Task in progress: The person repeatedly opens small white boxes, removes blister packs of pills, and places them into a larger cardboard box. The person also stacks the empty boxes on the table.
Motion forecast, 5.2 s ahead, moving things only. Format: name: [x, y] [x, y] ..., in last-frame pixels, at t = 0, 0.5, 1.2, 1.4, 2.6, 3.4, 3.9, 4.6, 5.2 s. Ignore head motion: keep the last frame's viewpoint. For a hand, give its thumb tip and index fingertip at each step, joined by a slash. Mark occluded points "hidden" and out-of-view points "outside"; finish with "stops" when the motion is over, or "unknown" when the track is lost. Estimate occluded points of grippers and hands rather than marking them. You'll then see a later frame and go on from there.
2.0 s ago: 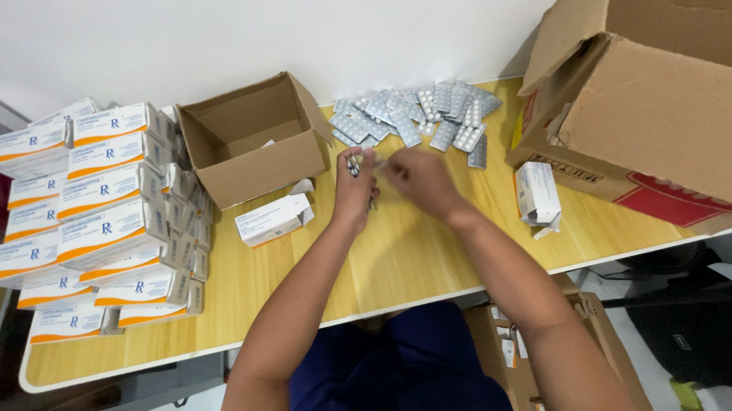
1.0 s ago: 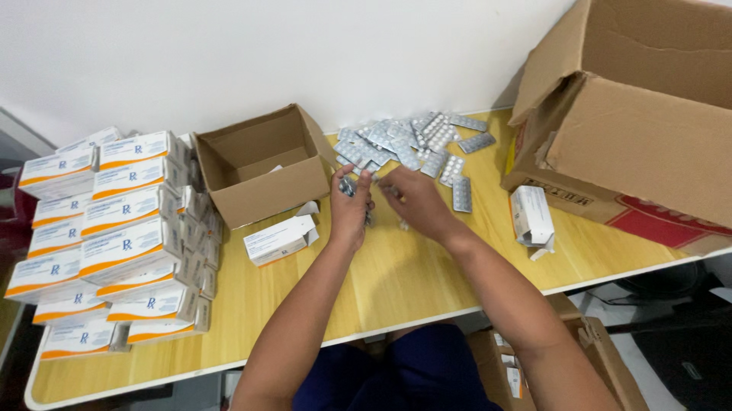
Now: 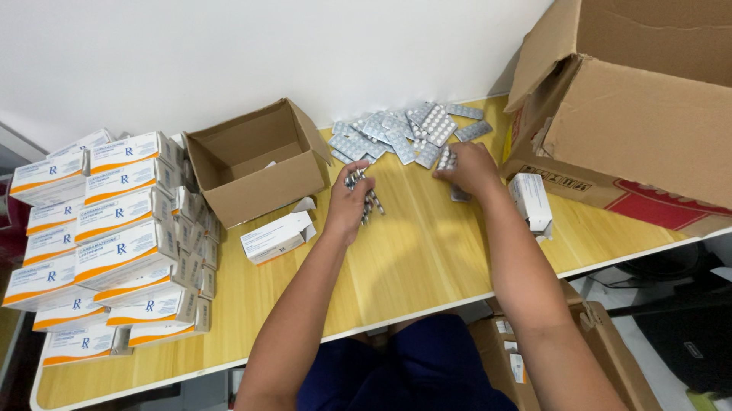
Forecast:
stack of silver blister packs: [363, 191] [353, 187] [357, 184] [362, 190] [372, 197] [377, 201] [360, 189] [369, 197] [358, 180]
blister pack of white pills: [446, 160] [421, 135] hidden hidden hidden hidden hidden hidden hidden
left hand: [370, 180]/[369, 166] [355, 173]/[352, 168] [368, 170]/[354, 162] [372, 170]/[360, 164] [382, 178]/[377, 171] [387, 186]/[388, 179] [374, 174]/[363, 173] [385, 187]/[385, 180] [367, 170]/[360, 166]
right hand: [436, 173]/[451, 145] [447, 129]/[444, 129] [392, 168]/[396, 158] [394, 166]/[401, 147] [373, 241]/[360, 170] [372, 237]/[361, 162] [430, 162]/[439, 158] [380, 233]/[361, 169] [379, 185]/[374, 176]

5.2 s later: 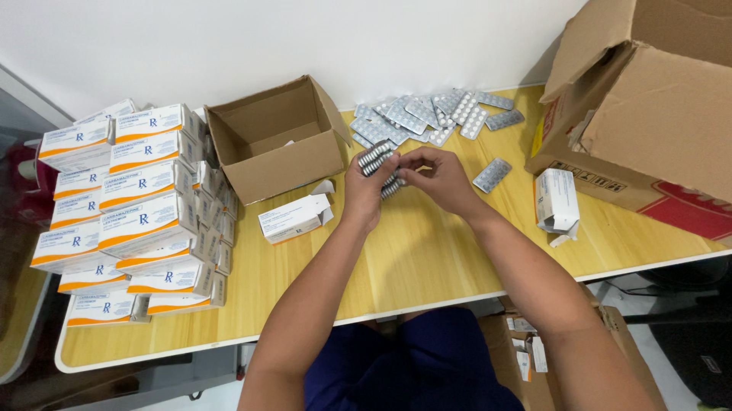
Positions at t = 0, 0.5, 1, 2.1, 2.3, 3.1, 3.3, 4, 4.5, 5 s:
right hand: [403, 173]/[399, 163] [398, 179]/[399, 165] [399, 177]/[397, 155] [391, 189]/[397, 152] [390, 186]/[396, 151] [379, 203]/[388, 153] [391, 187]/[385, 157] [394, 179]/[391, 158] [394, 175]/[393, 157] [390, 182]/[393, 158]

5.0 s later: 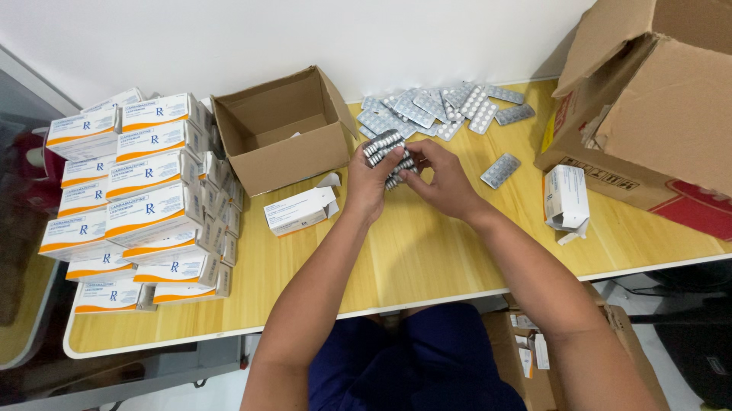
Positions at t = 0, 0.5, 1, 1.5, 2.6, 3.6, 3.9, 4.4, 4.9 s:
stack of silver blister packs: [389, 156] [389, 155] [386, 157] [388, 163] [363, 210] [359, 213] [362, 216] [368, 214] [385, 165]
small white and orange medicine box: [300, 211] [300, 211] [300, 211] [305, 202] [323, 206] [320, 211] [320, 212] [329, 212] [373, 175]
left hand: [398, 147]/[389, 142] [395, 147]/[385, 142] [398, 143]/[392, 139] [339, 211]/[310, 184] [327, 202]/[336, 191] [331, 204]/[338, 195] [339, 206]/[342, 194] [353, 211]/[353, 198] [359, 159]/[372, 156]
right hand: [399, 175]/[403, 151] [395, 183]/[403, 148] [389, 184]/[401, 144] [396, 172]/[396, 167] [375, 211]/[360, 209] [368, 218]/[367, 226] [365, 214]/[362, 218] [366, 199]/[366, 204] [391, 184]/[382, 152]

